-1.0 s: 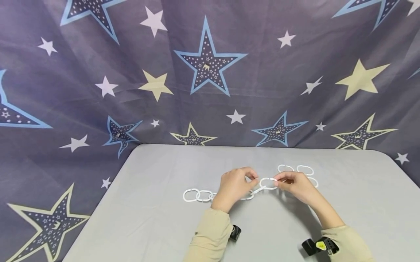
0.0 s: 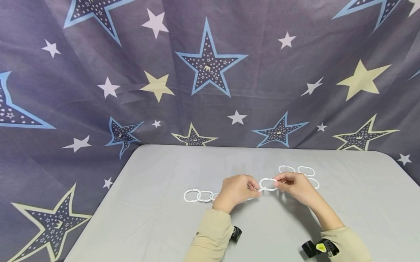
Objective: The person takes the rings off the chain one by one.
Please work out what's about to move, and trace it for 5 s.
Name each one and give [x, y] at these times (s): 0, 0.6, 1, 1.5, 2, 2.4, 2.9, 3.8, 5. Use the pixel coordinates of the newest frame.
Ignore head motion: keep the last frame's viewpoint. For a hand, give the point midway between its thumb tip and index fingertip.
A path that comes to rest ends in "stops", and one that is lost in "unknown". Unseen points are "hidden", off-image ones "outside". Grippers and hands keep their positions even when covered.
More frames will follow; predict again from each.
white plastic ring: [268, 184] [267, 185] [268, 186] [266, 190] [265, 192] [264, 193] [262, 195] [264, 196] [290, 181]
left hand: [255, 191] [253, 187] [251, 185] [249, 183] [248, 182] stops
right hand: [269, 182] [267, 181] [267, 181] [264, 183] [263, 186] [262, 188] [260, 189] [262, 190] [290, 176]

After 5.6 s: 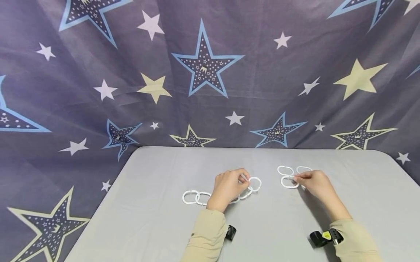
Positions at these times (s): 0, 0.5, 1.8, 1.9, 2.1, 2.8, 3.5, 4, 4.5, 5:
white plastic ring chain: [209, 198] [209, 198] [208, 198] [208, 197] [207, 198] [207, 198] [206, 197] [228, 199] stops
left hand: [245, 180] [244, 179] [243, 178] [242, 178] [242, 178] [242, 177] [242, 177] [238, 183] [237, 193] [237, 195]
right hand: [289, 178] [287, 178] [269, 180] [266, 181] [261, 183] [252, 184] stops

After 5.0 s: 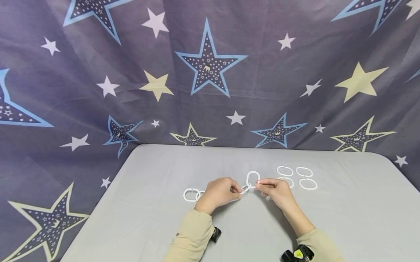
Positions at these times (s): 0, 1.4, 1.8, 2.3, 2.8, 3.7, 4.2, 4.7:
white plastic ring: [253, 179] [252, 181] [252, 184] [251, 185] [247, 187] [247, 190] [253, 187] [262, 177]
left hand: [237, 194] [236, 186] [236, 184] stops
right hand: [252, 184] [252, 177] [249, 177] [248, 178] [246, 179] [245, 182] [252, 179] [261, 170]

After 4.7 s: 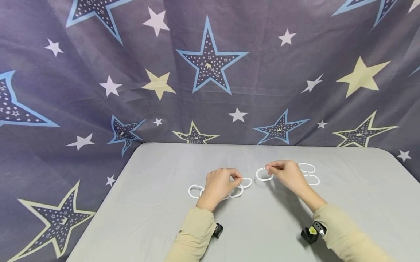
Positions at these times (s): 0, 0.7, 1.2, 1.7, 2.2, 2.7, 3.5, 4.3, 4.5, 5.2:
white plastic ring chain: [233, 193] [233, 193] [233, 193] [233, 192] [233, 192] [233, 192] [228, 193] [221, 193] stops
left hand: [239, 179] [239, 178] [238, 178] [238, 178] [237, 178] [237, 177] [236, 176] [226, 177] [226, 181] [225, 183]
right hand: [263, 167] [265, 160] [265, 161] [265, 161] [265, 159] [254, 169] [243, 176] stops

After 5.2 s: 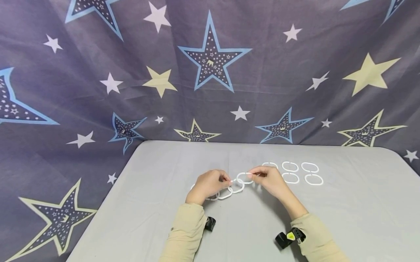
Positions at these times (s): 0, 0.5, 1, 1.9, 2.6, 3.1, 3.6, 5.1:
white plastic ring: [245, 178] [245, 178] [244, 180] [238, 182] [239, 181] [242, 177] [253, 172] [271, 177]
right hand: [244, 175] [243, 174] [240, 174] [233, 173] [233, 174] [237, 171] [251, 167] [269, 174]

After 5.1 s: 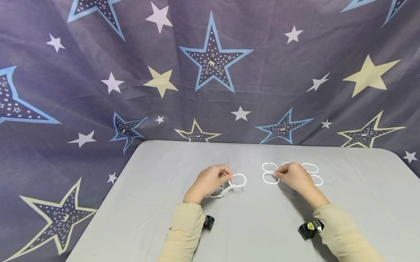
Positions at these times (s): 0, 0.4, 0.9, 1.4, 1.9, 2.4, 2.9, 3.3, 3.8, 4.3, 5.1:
left hand: [229, 176] [229, 176] [229, 176] [229, 176] [229, 176] [229, 176] [226, 179] [227, 184] [225, 182] [223, 179] [220, 177]
right hand: [269, 174] [268, 174] [267, 170] [252, 169] [238, 172] [235, 174] [237, 173] [237, 173] [237, 173] [236, 177] [232, 184]

